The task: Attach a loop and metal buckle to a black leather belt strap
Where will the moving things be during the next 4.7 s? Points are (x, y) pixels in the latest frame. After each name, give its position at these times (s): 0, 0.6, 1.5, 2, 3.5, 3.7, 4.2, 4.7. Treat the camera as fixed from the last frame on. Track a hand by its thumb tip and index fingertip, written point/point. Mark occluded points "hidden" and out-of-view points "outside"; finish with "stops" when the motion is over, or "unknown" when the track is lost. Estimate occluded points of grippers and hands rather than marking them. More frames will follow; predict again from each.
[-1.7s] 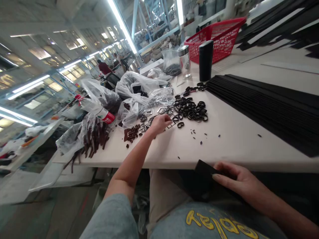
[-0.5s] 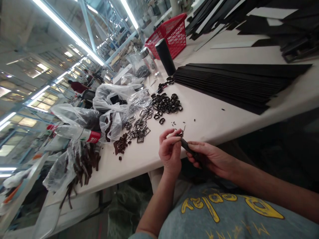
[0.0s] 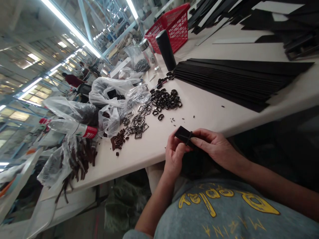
black leather belt strap: (187, 138) (188, 143) (188, 143) (191, 146) (199, 143) (181, 117) (186, 118) (192, 117)
rectangular metal buckle: (188, 138) (187, 139) (190, 139) (194, 141) (192, 156) (181, 143) (192, 141) (198, 139)
left hand: (183, 141)/(180, 130) (186, 141)/(184, 140) (187, 140)/(186, 136) (189, 145)/(194, 136) (187, 158)/(193, 158) (181, 146)/(185, 148) (192, 144)/(192, 146) (203, 141)/(203, 143)
right hand: (189, 139)/(188, 139) (190, 147)/(191, 151) (192, 149)/(194, 151) (193, 149)/(193, 151) unknown

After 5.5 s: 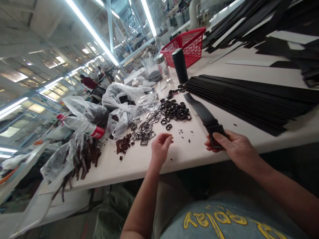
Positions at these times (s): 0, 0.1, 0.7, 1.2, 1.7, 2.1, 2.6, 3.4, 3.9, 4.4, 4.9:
black leather belt strap: (207, 118) (205, 118) (203, 121) (202, 122) (200, 126) (200, 126) (200, 127) (202, 125) (203, 126) (201, 128) (186, 126)
small black belt loop: (169, 127) (169, 126) (184, 128) (196, 137) (201, 135) (201, 136) (205, 137) (203, 138) (204, 142) (205, 139) hidden
left hand: (173, 137)/(172, 137) (169, 132)/(169, 132) (184, 127)/(183, 124) (196, 131)/(200, 131) (205, 135)/(202, 133) (205, 134)/(202, 132) (208, 140)/(207, 135) (204, 139)/(201, 136) (206, 144)/(210, 142) (191, 127)/(196, 128) (204, 134)/(204, 132)
right hand: (213, 133)/(209, 138) (211, 134)/(208, 138) (207, 137)/(208, 144) (205, 139)/(205, 145) (204, 142)/(206, 148) (204, 143)/(207, 150) (203, 143)/(207, 148) (206, 142)/(207, 146) (207, 146)/(206, 147) (210, 142)/(209, 149) (204, 142)/(204, 148)

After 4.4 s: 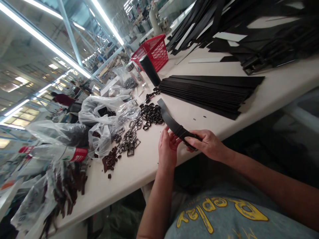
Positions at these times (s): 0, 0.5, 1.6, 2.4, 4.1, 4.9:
black leather belt strap: (175, 127) (162, 129) (169, 130) (167, 132) (171, 135) (173, 125)
left hand: (167, 129)/(172, 127) (178, 133)/(178, 131) (177, 134)/(185, 129) (178, 133)/(179, 127) (187, 134)/(193, 134) (182, 134)/(188, 126)
right hand: (184, 139)/(186, 145) (181, 139)/(183, 144) (181, 140)/(186, 145) (179, 140)/(183, 145) (184, 145)/(179, 141) (182, 139)/(186, 142)

